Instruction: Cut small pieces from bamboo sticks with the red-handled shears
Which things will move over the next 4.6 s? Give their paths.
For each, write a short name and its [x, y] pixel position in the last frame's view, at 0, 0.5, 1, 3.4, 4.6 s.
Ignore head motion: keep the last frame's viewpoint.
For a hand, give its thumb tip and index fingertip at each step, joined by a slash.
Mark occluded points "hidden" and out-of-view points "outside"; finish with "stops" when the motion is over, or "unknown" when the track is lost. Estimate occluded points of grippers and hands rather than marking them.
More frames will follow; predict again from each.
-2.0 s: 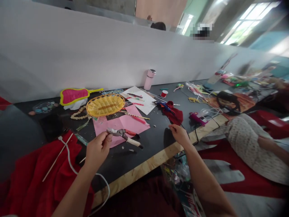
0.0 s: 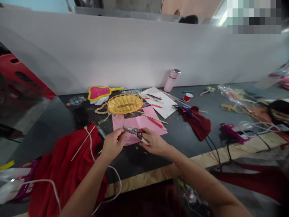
red-handled pruning shears: [139, 133] [133, 130] [133, 135] [136, 128] [135, 132]
thin bamboo stick: [100, 151] [97, 149] [101, 151] [123, 130] [122, 131]
left hand: [126, 133]/[127, 135] [121, 130]/[123, 134] [123, 133]/[124, 141] [123, 131]/[124, 133] [123, 133]/[124, 136]
right hand: [141, 143]/[140, 139] [138, 137]/[134, 133] [139, 139]/[134, 125] [141, 132]/[135, 121] [141, 138]/[133, 127]

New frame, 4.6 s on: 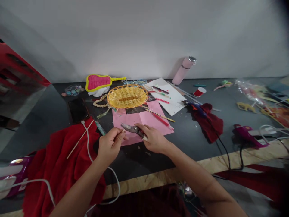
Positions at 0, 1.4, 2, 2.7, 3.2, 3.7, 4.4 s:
red-handled pruning shears: [137, 130] [139, 127] [139, 123] [138, 125] [141, 126] [141, 126] [131, 126]
thin bamboo stick: [123, 131] [123, 128] [125, 129] [99, 148] [126, 131] [115, 136] [98, 143]
right hand: [144, 138]/[135, 125] [145, 134]/[138, 121] [140, 131]/[141, 118] [141, 130]/[140, 121] [207, 98]/[205, 94] [221, 99]/[224, 101] [137, 126]/[132, 128]

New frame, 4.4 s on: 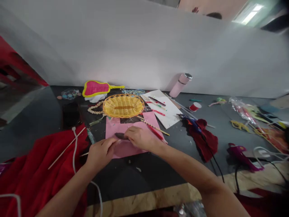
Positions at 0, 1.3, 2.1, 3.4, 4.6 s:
red-handled pruning shears: [124, 136] [151, 127] [151, 132] [142, 128] [144, 134]
thin bamboo stick: [85, 154] [82, 157] [111, 136] [81, 164] [90, 157]
left hand: [115, 143]/[116, 142] [111, 141]/[114, 137] [111, 139]/[112, 137] [117, 142]/[119, 141] [129, 141]/[128, 141]
right hand: [130, 137]/[125, 139] [145, 140]/[147, 133] [155, 155]/[153, 148] [145, 138]/[143, 134] [140, 144]/[137, 137]

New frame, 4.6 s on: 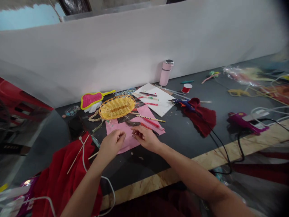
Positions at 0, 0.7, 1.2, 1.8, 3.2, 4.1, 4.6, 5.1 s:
red-handled pruning shears: [139, 126] [139, 126] [139, 126] [139, 126] [139, 126] [137, 127] [140, 117] [130, 131]
thin bamboo stick: [94, 155] [128, 141] [128, 141] [127, 141] [127, 142] [116, 134] [112, 131] [109, 130]
left hand: [125, 135]/[125, 136] [127, 142]/[131, 143] [127, 143]/[131, 144] [126, 142]/[130, 145] [127, 143]/[132, 144] [115, 135]/[120, 136] [111, 133]/[115, 135] [108, 132]/[112, 132]
right hand: [134, 135]/[131, 131] [129, 141]/[129, 141] [129, 141]/[129, 142] [129, 141]/[128, 142] [130, 141]/[129, 143] [140, 133]/[142, 130] [139, 129]/[140, 124] [142, 141]/[132, 134]

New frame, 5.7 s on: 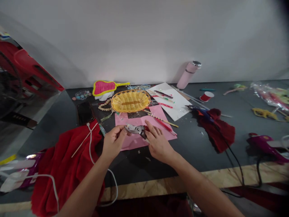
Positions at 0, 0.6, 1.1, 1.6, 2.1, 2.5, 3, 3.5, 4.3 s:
thin bamboo stick: [125, 127] [126, 130] [127, 133] [126, 134] [128, 134] [129, 134] [128, 135] [129, 132] [130, 134]
left hand: [127, 129]/[130, 129] [129, 132]/[133, 133] [129, 133]/[133, 136] [131, 134]/[133, 141] [129, 133]/[129, 133] [129, 135]/[129, 138] [129, 136]/[129, 140] [129, 133]/[129, 137] [130, 135]/[131, 141]
right hand: [152, 143]/[143, 133] [150, 141]/[144, 127] [150, 142]/[143, 129] [150, 142]/[143, 127] [150, 140]/[145, 126] [150, 141]/[144, 126] [150, 141]/[143, 126] [150, 141]/[143, 129] [150, 140]/[144, 125]

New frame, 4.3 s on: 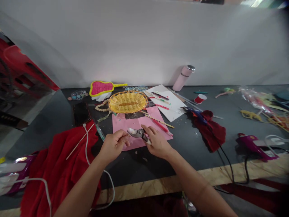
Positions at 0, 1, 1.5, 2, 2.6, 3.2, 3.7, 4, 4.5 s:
left hand: [128, 136]/[129, 142] [127, 137]/[129, 142] [126, 135]/[127, 141] [128, 136]/[130, 141] [127, 134]/[128, 141] [127, 135]/[129, 139] [126, 133]/[128, 138] [128, 134]/[129, 135] [128, 135]/[129, 140]
right hand: [147, 141]/[141, 126] [146, 142]/[141, 125] [144, 143]/[139, 130] [145, 142]/[141, 126] [145, 144]/[139, 131] [146, 142]/[141, 126] [146, 142]/[140, 129] [147, 141]/[141, 128] [148, 141]/[141, 126]

